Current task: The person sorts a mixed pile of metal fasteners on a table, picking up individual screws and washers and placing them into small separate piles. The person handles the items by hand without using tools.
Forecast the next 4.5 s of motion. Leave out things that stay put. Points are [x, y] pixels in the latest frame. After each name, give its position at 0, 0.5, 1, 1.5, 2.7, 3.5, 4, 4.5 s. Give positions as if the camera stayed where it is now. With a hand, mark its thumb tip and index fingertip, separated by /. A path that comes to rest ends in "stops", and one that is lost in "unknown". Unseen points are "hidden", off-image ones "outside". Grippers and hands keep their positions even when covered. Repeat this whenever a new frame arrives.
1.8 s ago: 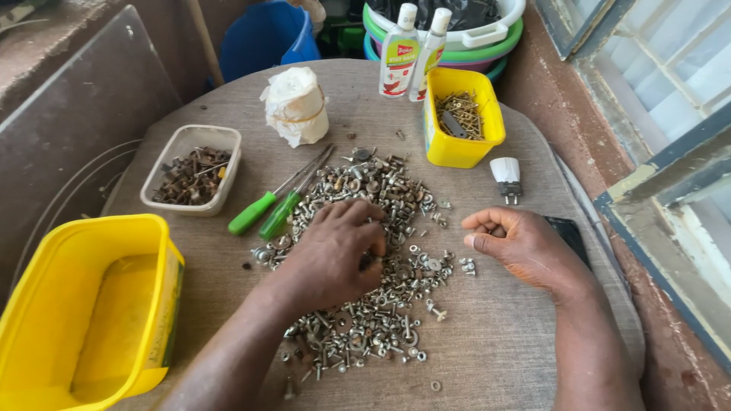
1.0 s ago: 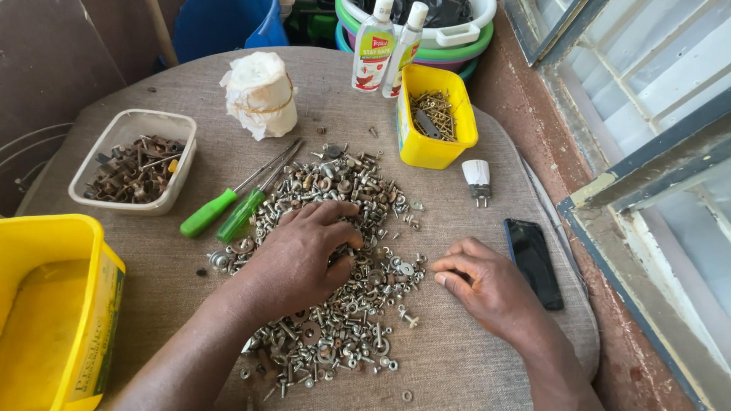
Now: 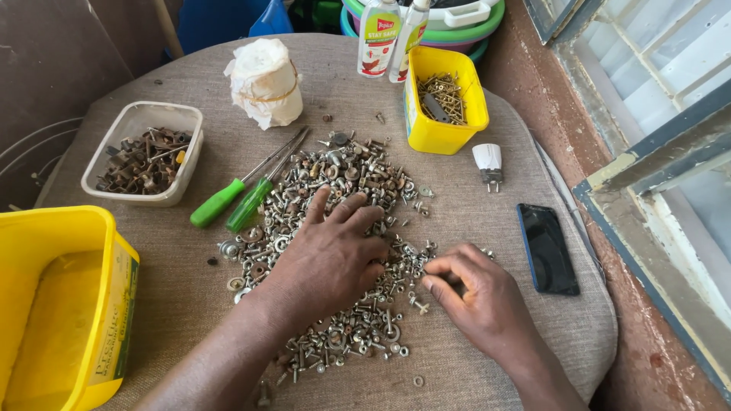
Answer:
left hand: [386, 270]/[384, 261] [373, 246]/[377, 238] [330, 200]/[331, 198] [325, 198]/[330, 196] [328, 201]/[336, 198] [328, 202]/[333, 201] [331, 201]/[339, 200] [331, 199]/[340, 196]
right hand: [427, 284]/[428, 277] [411, 292]/[418, 291] [472, 276]/[468, 265] [424, 274]/[412, 238] [439, 260]/[430, 254] [492, 275]/[488, 263] [417, 262]/[407, 253] [426, 256]/[418, 257]

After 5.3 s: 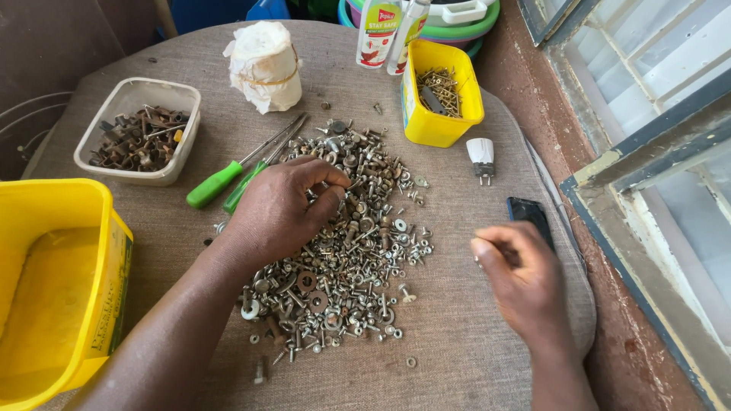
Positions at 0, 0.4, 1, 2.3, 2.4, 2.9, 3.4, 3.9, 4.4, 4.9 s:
right hand: [477, 249]/[478, 241] [472, 274]/[470, 263] [427, 260]/[412, 235] [430, 246]/[421, 241] [425, 243]/[416, 237] [440, 246]/[436, 242] [477, 354]/[475, 351] [465, 362]/[454, 333] [470, 257]/[470, 252] [431, 241]/[421, 234]

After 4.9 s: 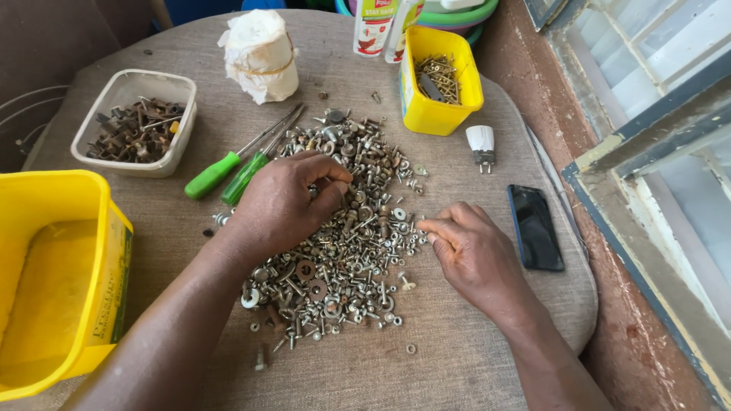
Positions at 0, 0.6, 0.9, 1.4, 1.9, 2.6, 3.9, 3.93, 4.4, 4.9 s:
flat grey metal blade: [429, 87] [429, 87] [429, 87] [429, 87] [429, 87] [429, 87] [465, 120] [463, 133] [445, 234] [449, 224]
small silver nut: hidden hidden hidden [421, 244] [443, 298] [454, 348] stops
left hand: [342, 181]/[348, 180] [345, 182]/[349, 181] [346, 181]/[352, 179] [346, 182]/[351, 182] [343, 186]/[351, 184] [348, 186]/[353, 184] [351, 193]/[353, 187] [350, 192]/[352, 187] [348, 184]/[353, 182] [346, 185]/[350, 184]
right hand: [432, 233]/[422, 227] [433, 243]/[430, 240] [431, 245]/[427, 246] [427, 246]/[420, 244] [453, 299]/[445, 295] [478, 194]/[466, 193] [464, 126]/[463, 121] [463, 139]/[462, 135] [446, 237]/[441, 219] [453, 222]/[444, 211]

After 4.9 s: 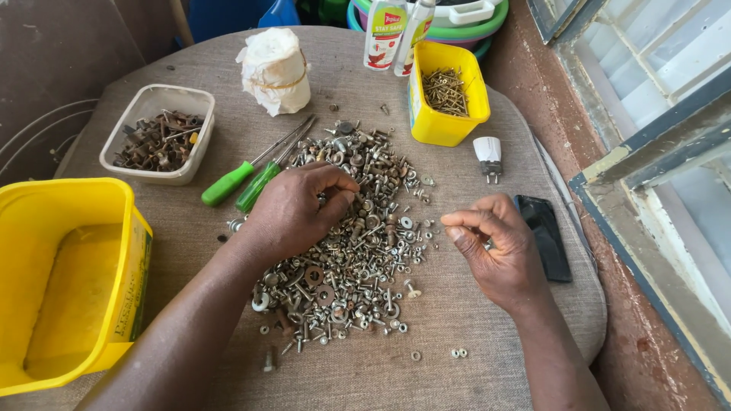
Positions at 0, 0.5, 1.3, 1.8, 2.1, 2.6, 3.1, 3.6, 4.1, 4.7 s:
flat grey metal blade: [449, 229] [447, 244] [435, 256] [434, 262] [441, 253] [440, 259] [432, 261] [431, 266] [448, 317] [458, 302]
small silver nut: hidden hidden hidden hidden hidden [419, 271] [419, 271] [419, 271] [439, 320] [448, 342]
right hand: [453, 228]/[446, 217] [461, 254]/[450, 240] [455, 266]/[434, 251] [452, 266]/[436, 258] [462, 261]/[443, 248] [460, 261]/[442, 258] [449, 261]/[430, 260] [445, 263]/[430, 266] [464, 325]/[449, 310] [470, 310]/[452, 294]

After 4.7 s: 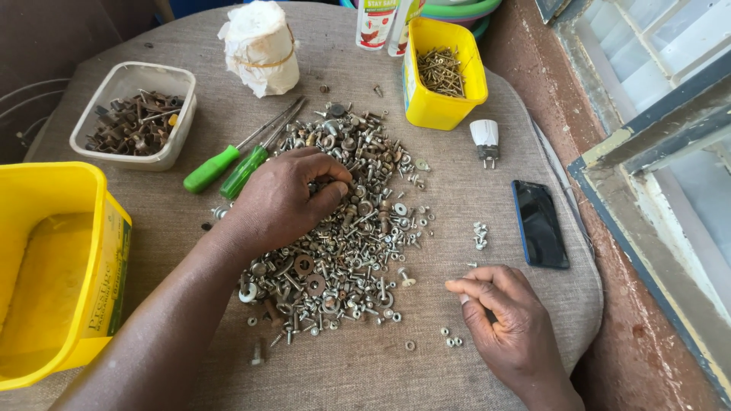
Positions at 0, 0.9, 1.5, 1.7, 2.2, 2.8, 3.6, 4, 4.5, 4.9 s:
flat grey metal blade: [455, 292] [474, 271] [452, 257] [439, 236] [444, 244] [438, 247] [437, 262] [440, 277] [479, 299] [466, 305]
tiny steel nut: hidden hidden hidden hidden hidden [425, 253] [437, 268] [452, 285] [472, 307] [473, 306]
tiny steel nut: hidden hidden hidden hidden hidden hidden [429, 265] [443, 276] [462, 290] [479, 302]
right hand: [466, 299]/[448, 284] [490, 284]/[482, 269] [466, 268]/[461, 256] [449, 246]/[443, 233] [455, 246]/[445, 241] [451, 247]/[438, 250] [447, 264]/[437, 255] [458, 266]/[448, 275] [493, 294]/[479, 287] [480, 298]/[467, 294]

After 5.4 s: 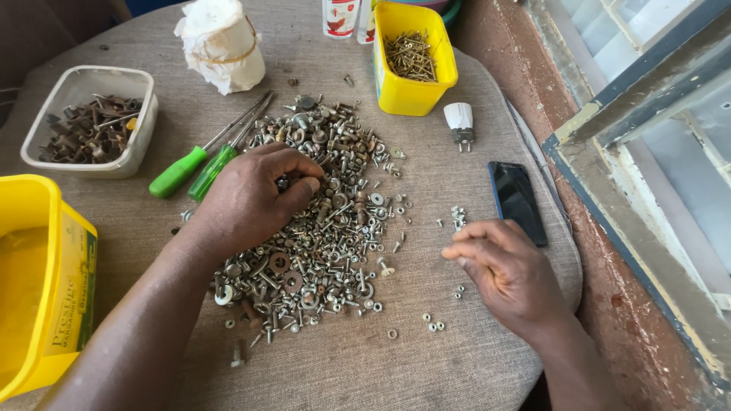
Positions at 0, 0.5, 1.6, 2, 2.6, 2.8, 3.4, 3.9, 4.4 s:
flat grey metal blade: [408, 257] [360, 211] [369, 260] [360, 235] [346, 195] [348, 196] [348, 187] stops
grey pan-head screw: hidden hidden hidden hidden [430, 256] [415, 278] [382, 382] stops
left hand: [313, 183]/[320, 176] [351, 221]/[351, 209] [365, 263]/[359, 250] [363, 258]/[354, 259] [326, 207]/[325, 209] [334, 203]/[325, 208] [332, 200]/[325, 201] stops
right hand: [458, 263]/[450, 253] [377, 217]/[366, 207] [394, 243]/[387, 228] [403, 249]/[395, 248] [440, 254]/[432, 252] [420, 286]/[417, 274] [392, 394]/[382, 364] [405, 393]/[396, 372] [408, 377]/[405, 365]

